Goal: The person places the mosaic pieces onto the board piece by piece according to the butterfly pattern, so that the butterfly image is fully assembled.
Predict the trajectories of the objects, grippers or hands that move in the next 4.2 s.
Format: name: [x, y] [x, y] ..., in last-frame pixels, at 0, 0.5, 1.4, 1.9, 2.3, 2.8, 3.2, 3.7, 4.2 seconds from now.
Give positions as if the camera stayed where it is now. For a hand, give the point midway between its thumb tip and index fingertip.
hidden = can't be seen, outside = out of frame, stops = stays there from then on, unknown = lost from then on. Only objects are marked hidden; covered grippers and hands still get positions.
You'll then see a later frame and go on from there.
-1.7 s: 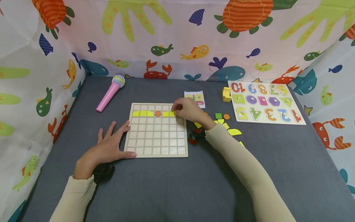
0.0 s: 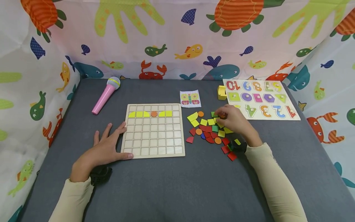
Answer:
small yellow curved tile: [216, 120] [217, 120] [216, 119] [207, 109] [192, 106] [182, 108] [177, 111] [175, 110] [174, 113]
right hand: [216, 118] [215, 120] [215, 119] [207, 108] [192, 104] [181, 105] [178, 109] [178, 108] [176, 112]

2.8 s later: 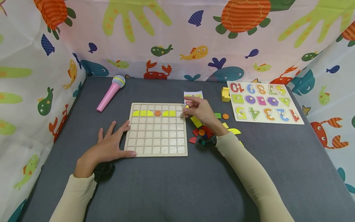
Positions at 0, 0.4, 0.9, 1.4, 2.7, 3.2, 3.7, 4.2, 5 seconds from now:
small yellow curved tile: [186, 108] [181, 111] [179, 110] [178, 113] stops
right hand: [185, 105] [182, 109] [182, 108] [180, 112] [185, 114] [196, 114] [201, 112] [195, 119] [194, 120]

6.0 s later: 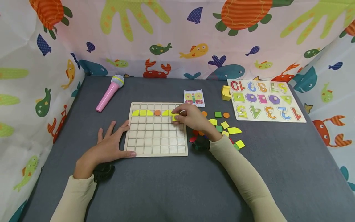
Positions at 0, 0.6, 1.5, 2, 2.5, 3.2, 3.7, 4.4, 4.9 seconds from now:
yellow square tile: [175, 118] [153, 120] [134, 117] stops
right hand: [175, 116] [155, 117] [137, 115] [137, 117] [138, 117] [142, 116] [162, 114] [195, 110] [204, 112]

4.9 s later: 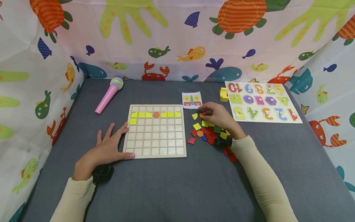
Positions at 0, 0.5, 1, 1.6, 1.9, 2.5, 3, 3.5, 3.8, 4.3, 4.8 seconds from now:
orange round tile: [202, 115] [202, 115] [203, 115] [195, 115] [188, 116] [163, 121] [143, 118] [141, 120] stops
right hand: [202, 113] [203, 116] [203, 116] [196, 114] [189, 115] [166, 119] [148, 117] [144, 119] stops

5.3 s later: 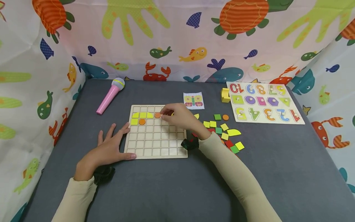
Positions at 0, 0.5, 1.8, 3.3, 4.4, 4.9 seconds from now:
yellow square tile: [198, 127] [198, 127] [198, 125] [186, 124] [152, 120] [149, 121]
right hand: [163, 117] [181, 116] [198, 127] [186, 123] [155, 118] [152, 119]

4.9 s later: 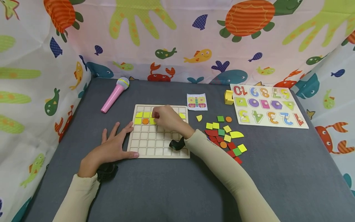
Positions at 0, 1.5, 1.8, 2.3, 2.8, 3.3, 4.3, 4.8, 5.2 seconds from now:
right hand: [156, 119] [160, 119] [171, 118] [194, 119] [212, 115] [216, 114] [221, 118] stops

